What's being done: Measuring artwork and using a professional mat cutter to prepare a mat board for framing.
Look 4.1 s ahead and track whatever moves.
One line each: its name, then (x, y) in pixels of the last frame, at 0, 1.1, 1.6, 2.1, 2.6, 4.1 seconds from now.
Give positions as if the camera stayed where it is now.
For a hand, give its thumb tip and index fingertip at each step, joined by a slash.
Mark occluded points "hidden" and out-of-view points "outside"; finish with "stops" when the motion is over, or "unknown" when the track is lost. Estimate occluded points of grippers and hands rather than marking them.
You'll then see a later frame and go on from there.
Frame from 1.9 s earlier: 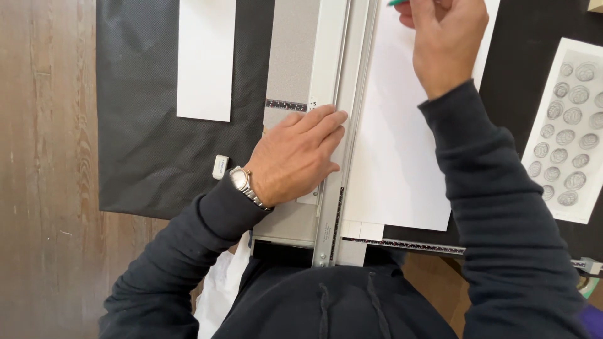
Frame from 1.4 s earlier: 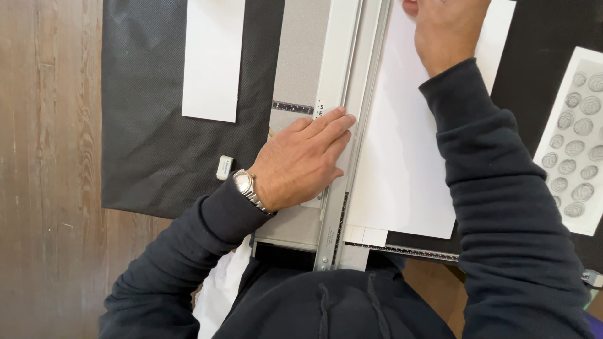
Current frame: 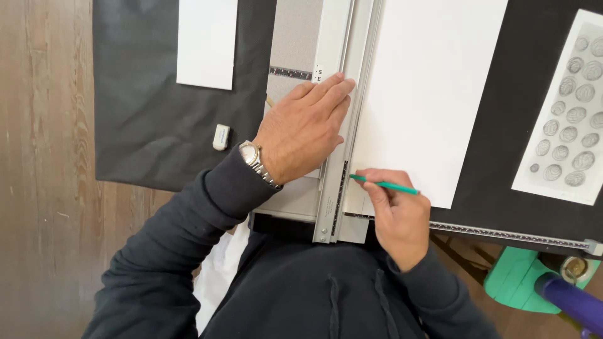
green pencil: (384, 185) (525, 96) hidden hidden hidden hidden
large white mat board: (422, 89) (427, 91) (455, 84) (455, 103) (456, 125) (455, 131)
mat cutter's hinged metal guide rail: (343, 71) (348, 81) (333, 101) (341, 105) (339, 98) (379, 115)
left hand: (336, 136)/(343, 96) (357, 199)/(333, 145) (320, 213)/(273, 155) (335, 217)/(290, 165) (333, 204)/(322, 167) (336, 191)/(334, 165)
right hand: (369, 180)/(369, 175) (482, 128)/(488, 117) (528, 122)/(530, 106) unknown

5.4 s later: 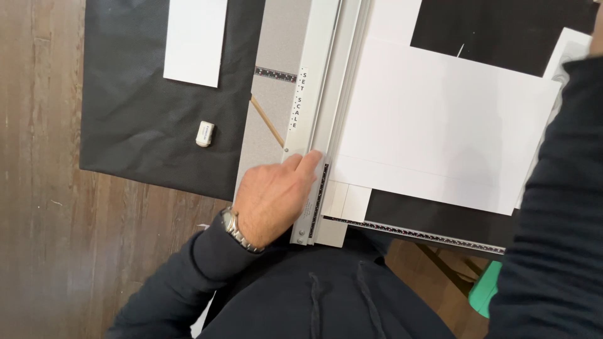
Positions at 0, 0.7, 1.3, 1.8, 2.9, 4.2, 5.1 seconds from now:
green pencil: hidden (442, 77) (433, 71) (424, 59) (514, 193) hidden (507, 112)
large white mat board: (438, 127) (438, 127) (438, 127) (438, 127) (438, 127) (506, 131) (410, 112)
mat cutter's hinged metal guide rail: (324, 85) (324, 85) (324, 85) (324, 85) (324, 85) (303, 118) (328, 103)
left hand: (309, 176)/(312, 154) (328, 145)/(333, 120) (325, 142)/(333, 118) (327, 142)/(333, 120) (325, 148)/(328, 117) (278, 206)/(268, 176) (309, 198)/(299, 176)
right hand: (559, 5)/(550, 17) (447, 68)/(427, 67) (425, 65)/(415, 62) (412, 53)/(405, 51) (506, 186)/(488, 205) (588, 209)/(569, 212) (465, 115)/(473, 96)

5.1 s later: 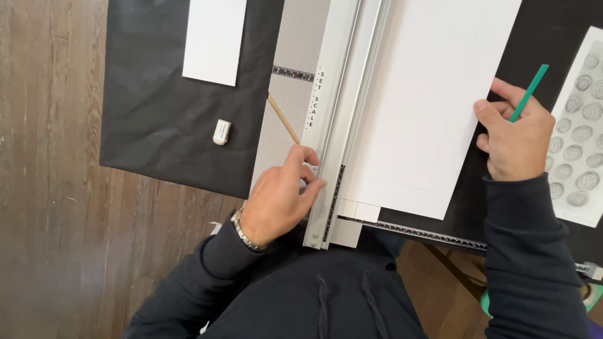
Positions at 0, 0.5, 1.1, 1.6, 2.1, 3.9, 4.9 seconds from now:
green pencil: (524, 100) (558, 85) hidden hidden hidden (564, 29) (484, 31)
large white mat board: (424, 99) (418, 96) (418, 96) (418, 96) (418, 96) (490, 123) (458, 106)
mat cutter's hinged metal guide rail: (343, 85) (343, 82) (343, 82) (343, 82) (343, 82) (355, 75) (345, 79)
left hand: (321, 183)/(311, 161) (325, 179)/(324, 151) (327, 179)/(332, 145) (327, 180)/(331, 147) (327, 180)/(332, 146) (323, 182)/(318, 160) (327, 175)/(335, 149)
right hand: (480, 103)/(488, 84) (530, 82)/(518, 74) outside outside unknown

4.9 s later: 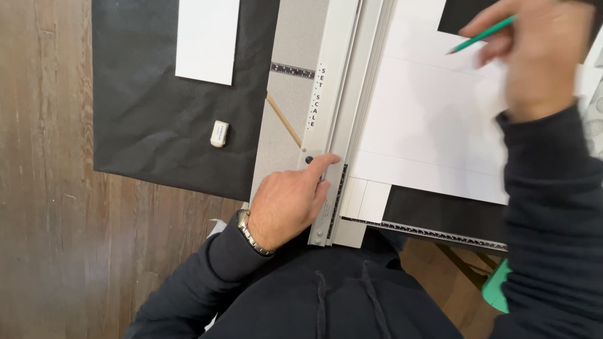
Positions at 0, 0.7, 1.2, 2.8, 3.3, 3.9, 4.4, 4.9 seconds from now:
green pencil: (490, 32) (439, 46) (423, 89) hidden hidden hidden hidden hidden
large white mat board: (457, 118) (457, 118) (457, 118) hidden hidden (545, 152) (507, 136) (507, 136)
artwork print with gray swirls: (595, 118) (595, 118) (595, 118) (595, 118) (595, 118) (595, 118) (595, 118) outside
mat cutter's hinged metal guide rail: (343, 82) (343, 82) (343, 82) (340, 86) (329, 88) stops
left hand: (326, 185)/(333, 158) (326, 188)/(333, 161) (324, 186)/(332, 160) (323, 190)/(319, 159) (445, 123)/(428, 108) (425, 54)/(409, 65) (364, 123)/(357, 112) (348, 153)/(346, 130)
right hand: (530, 5)/(486, 39) (416, 41)/(414, 41) (397, 83)/(397, 87) unknown

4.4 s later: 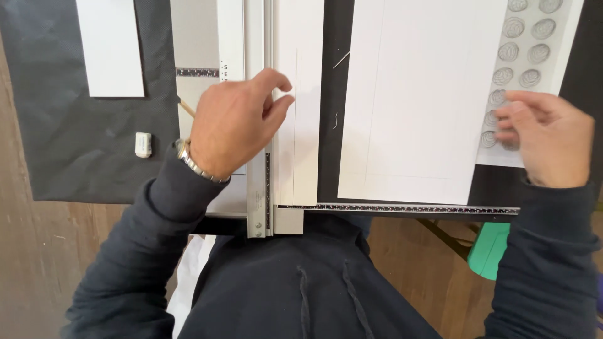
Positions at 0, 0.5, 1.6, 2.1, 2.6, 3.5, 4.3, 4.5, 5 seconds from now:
artwork print with gray swirls: (523, 57) (532, 61) (596, 114) (523, 81) (518, 85) (520, 91) (484, 82) (467, 82) (457, 82)
left hand: (289, 100)/(281, 90) (278, 130)/(271, 108) (152, 114)/(134, 100) (100, 146)/(92, 143) (95, 146)/(89, 137) (93, 157)/(111, 156) (97, 147)/(90, 136) (95, 147)/(87, 137) (96, 149)/(89, 144)
right hand: (514, 104)/(510, 97) (519, 125)/(579, 109) (564, 122)/(563, 120) (551, 131)/(552, 128) (550, 126)/(551, 121) (544, 125)/(547, 118) (500, 124)/(510, 116) (480, 122)/(493, 113) (475, 123)/(490, 113)

